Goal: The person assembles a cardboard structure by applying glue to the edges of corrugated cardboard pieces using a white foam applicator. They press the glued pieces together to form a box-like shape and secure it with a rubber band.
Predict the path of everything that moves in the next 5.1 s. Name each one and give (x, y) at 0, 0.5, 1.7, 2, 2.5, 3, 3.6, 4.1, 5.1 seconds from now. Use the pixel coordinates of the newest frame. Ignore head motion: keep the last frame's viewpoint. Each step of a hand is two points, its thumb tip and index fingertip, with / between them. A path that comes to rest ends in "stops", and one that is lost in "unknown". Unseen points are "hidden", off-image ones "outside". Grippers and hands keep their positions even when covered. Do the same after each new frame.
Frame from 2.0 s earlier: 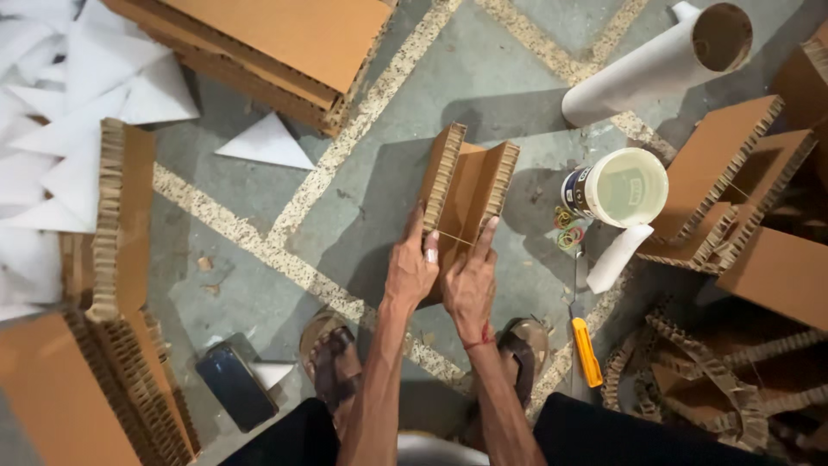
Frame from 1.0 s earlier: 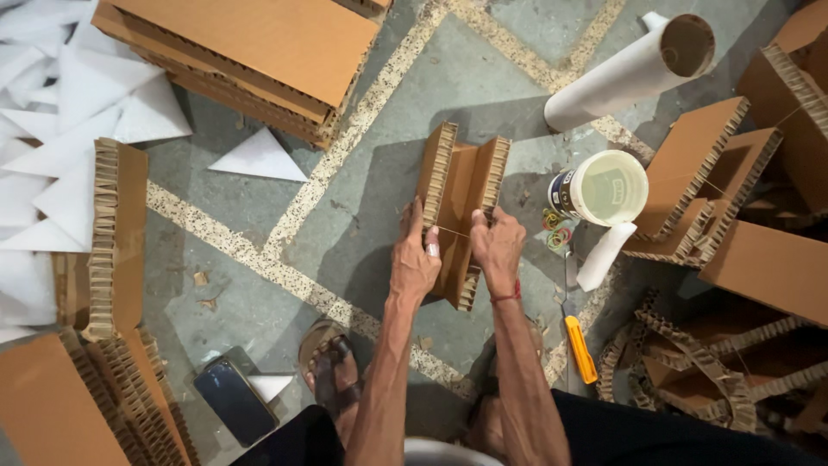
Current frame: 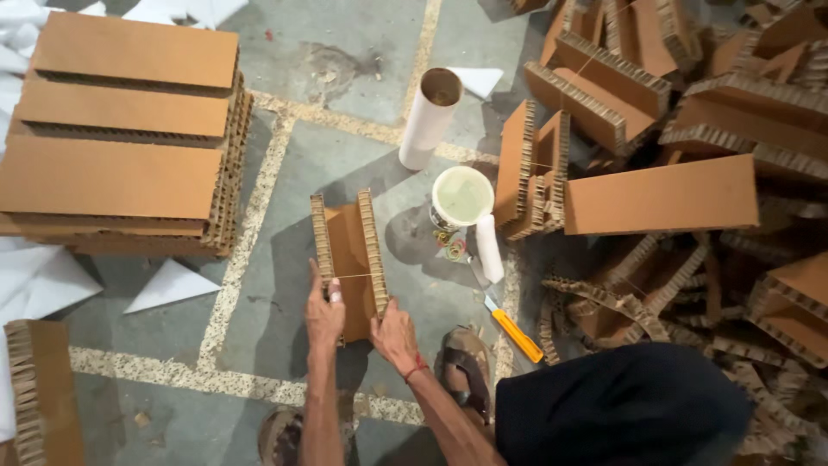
U-shaped cardboard channel with rubber band: (349, 263) (519, 121) hidden hidden hidden hidden hidden hidden hidden
three-panel grooved honeycomb cardboard sheet: hidden hidden (131, 104) (139, 100) (282, 239) (328, 266) (325, 265) (330, 268) (333, 272)
white foam glue applicator: (489, 249) (489, 249) (489, 249) (489, 249) (489, 249) (489, 249) (534, 221) (486, 168) (516, 151)
left hand: (334, 278)/(307, 254) (244, 272)/(210, 262) (238, 189)/(177, 142) (213, 205)/(172, 149) (322, 347)/(290, 318) (294, 323)/(288, 321) (276, 317)/(276, 318) (278, 317)/(276, 317) (283, 315)/(282, 315)
right hand: (375, 315)/(388, 307) (510, 256)/(505, 252) (378, 297)/(375, 288) (370, 290)/(363, 285) (383, 261)/(372, 256) (395, 304)/(395, 311) (540, 229)/(540, 229) (477, 183)/(484, 171) (518, 160)/(530, 148)

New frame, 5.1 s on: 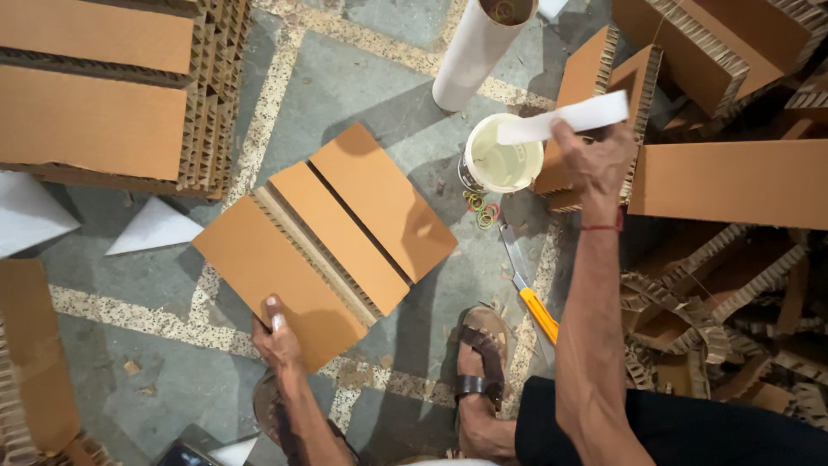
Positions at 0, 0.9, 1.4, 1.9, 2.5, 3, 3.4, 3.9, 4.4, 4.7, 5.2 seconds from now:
three-panel grooved honeycomb cardboard sheet: (327, 246) (348, 221) (343, 222) (341, 226) (345, 231) (349, 237) (353, 240) (361, 241) (360, 238) (366, 242) (366, 244)
white foam glue applicator: (564, 119) (554, 193) (443, 261) (446, 296) (441, 272) (387, 198) (348, 153) (348, 148) (404, 236) (378, 160) (344, 180)
left hand: (270, 298)/(271, 294) (291, 282)/(296, 279) (292, 275)/(306, 267) (293, 274)/(306, 265) (302, 279)/(309, 269) (309, 279)/(314, 276) (310, 280)/(314, 276) (316, 280)/(319, 278) (314, 280)/(314, 275) (319, 282)/(318, 276) (321, 282)/(321, 274)
right hand: (560, 121)/(578, 104) (566, 179)/(560, 185) (428, 271)/(443, 247) (447, 296)/(422, 302) (409, 274)/(424, 266) (352, 203)/(368, 196) (312, 157)/(330, 152) (309, 154)/(325, 145) (385, 262)/(396, 249) (359, 181)/(366, 177) (315, 174)/(316, 159)

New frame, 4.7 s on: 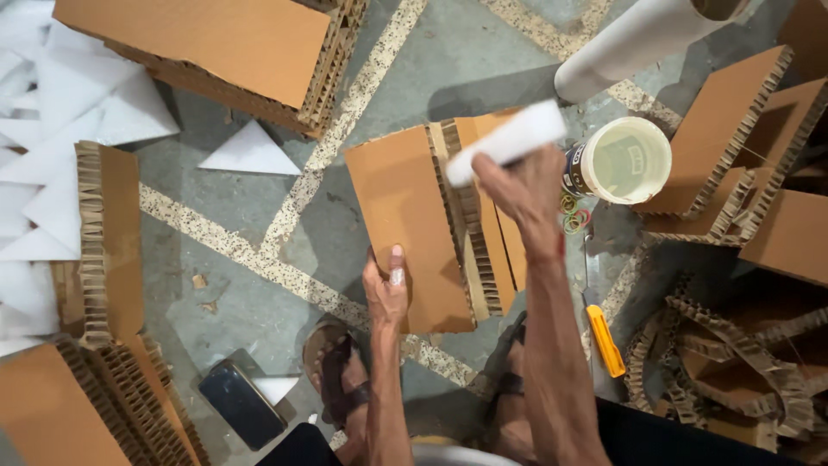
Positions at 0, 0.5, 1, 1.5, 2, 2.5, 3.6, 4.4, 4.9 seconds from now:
white foam glue applicator: (507, 142) (482, 156) (501, 236) (506, 130) (529, 277) (502, 221) (525, 298) (545, 309) (544, 402)
left hand: (398, 249)/(393, 242) (401, 249)/(397, 241) (403, 251)/(396, 242) (399, 254)/(400, 244) (388, 252)/(389, 239) (384, 252)/(385, 237) (383, 242)/(390, 236) (382, 240)/(393, 252) (361, 236)/(370, 238)
right hand: (483, 159)/(487, 156) (455, 143)/(461, 127) (480, 250)/(489, 234) (470, 141)/(483, 134) (514, 305)/(508, 239) (470, 215)/(481, 207) (497, 321)/(507, 271) (516, 313)/(519, 299) (78, 279)/(69, 226)

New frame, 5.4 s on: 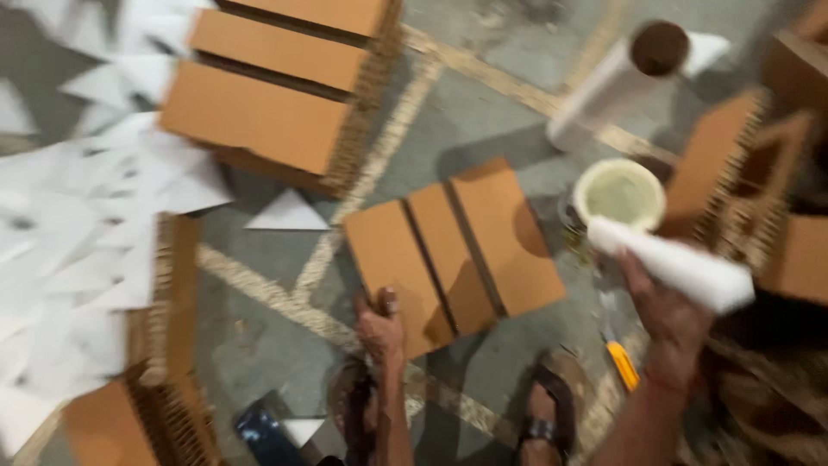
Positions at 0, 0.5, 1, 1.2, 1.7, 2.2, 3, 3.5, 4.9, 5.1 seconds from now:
three-panel grooved honeycomb cardboard sheet: (453, 256) (467, 261) (463, 257) (464, 263) (469, 276) (463, 242) (462, 252) (460, 255) (467, 268) (467, 269)
white foam glue applicator: (670, 265) (657, 200) (660, 205) (703, 213) (714, 265) (678, 283) (536, 260) (535, 290) (559, 281) (563, 277)
left hand: (392, 290)/(370, 293) (456, 231)/(436, 199) (438, 213)/(429, 198) (440, 211)/(430, 199) (454, 227)/(432, 203) (439, 207)/(423, 185) (452, 242)/(446, 218) (452, 241)/(446, 218) (452, 263)/(460, 237) (450, 261)/(458, 240)
right hand: (586, 255)/(617, 244) (640, 216)/(651, 203) (630, 218)/(653, 209) (666, 214)/(697, 204) (715, 260)/(705, 261) (689, 289)/(676, 292) (511, 244)/(523, 234) (517, 288)/(526, 280) (525, 259)/(543, 246) (528, 259)/(545, 246)

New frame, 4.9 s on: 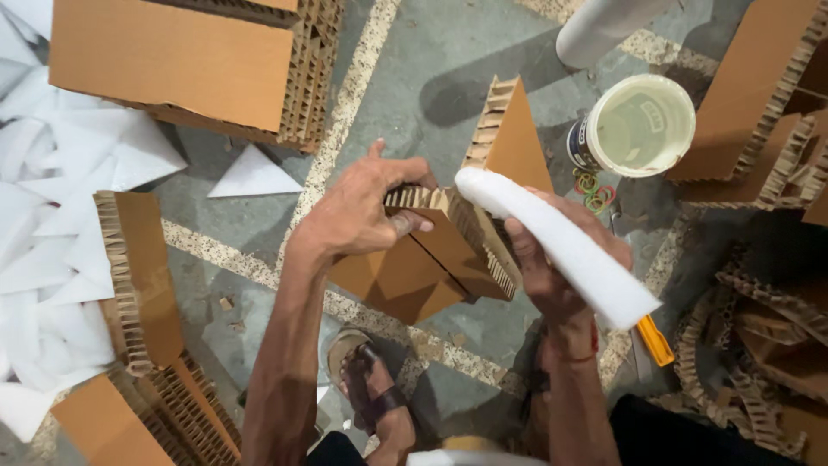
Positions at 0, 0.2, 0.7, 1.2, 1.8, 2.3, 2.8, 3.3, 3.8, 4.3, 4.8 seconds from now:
three-panel grooved honeycomb cardboard sheet: (446, 227) (447, 227) (452, 219) (453, 215) (458, 210) (459, 207) (461, 201) (472, 191) (455, 184) (460, 188) (448, 191)
white foam glue applicator: (559, 243) (564, 238) (582, 268) (574, 271) (562, 275) (558, 260) (559, 261) (552, 256) (647, 249) (667, 112) (753, 108)
left hand: (426, 224)/(433, 192) (424, 221)/(431, 194) (415, 211)/(426, 185) (405, 205)/(419, 185) (417, 204)/(416, 173) (418, 199)/(419, 166) (416, 186)/(411, 151) (452, 153)/(421, 100) (500, 242)/(455, 222) (505, 252)/(467, 232) (476, 292)/(481, 287)
right hand: (515, 218)/(538, 198) (519, 217)/(540, 198) (547, 260)/(552, 248) (547, 269)/(552, 254) (543, 277)/(546, 261) (542, 249)/(547, 241) (542, 258)/(548, 247) (534, 263)/(547, 249) (601, 247)/(625, 237) (642, 134)/(666, 112) (710, 125)/(737, 116)

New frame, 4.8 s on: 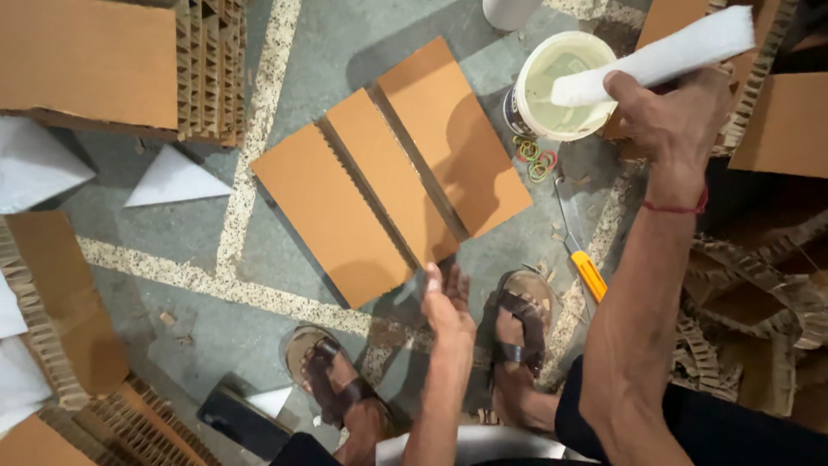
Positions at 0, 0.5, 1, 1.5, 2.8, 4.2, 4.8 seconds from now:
three-panel grooved honeycomb cardboard sheet: (391, 173) (385, 158) (386, 151) (392, 154) (379, 154) stops
white foam glue applicator: (653, 60) (643, 103) (498, 183) (480, 186) (494, 187) (534, 197) (508, 208)
left hand: (430, 270)/(436, 265) (402, 259)/(415, 252) (420, 245)/(425, 242) (433, 235)/(439, 218) (408, 238)/(426, 216) stops
right hand: (618, 79)/(641, 69) (620, 121)/(621, 125) (473, 193)/(484, 185) (452, 197)/(465, 184) (467, 204)/(475, 189) (488, 221)/(499, 201) (480, 229)/(498, 184)

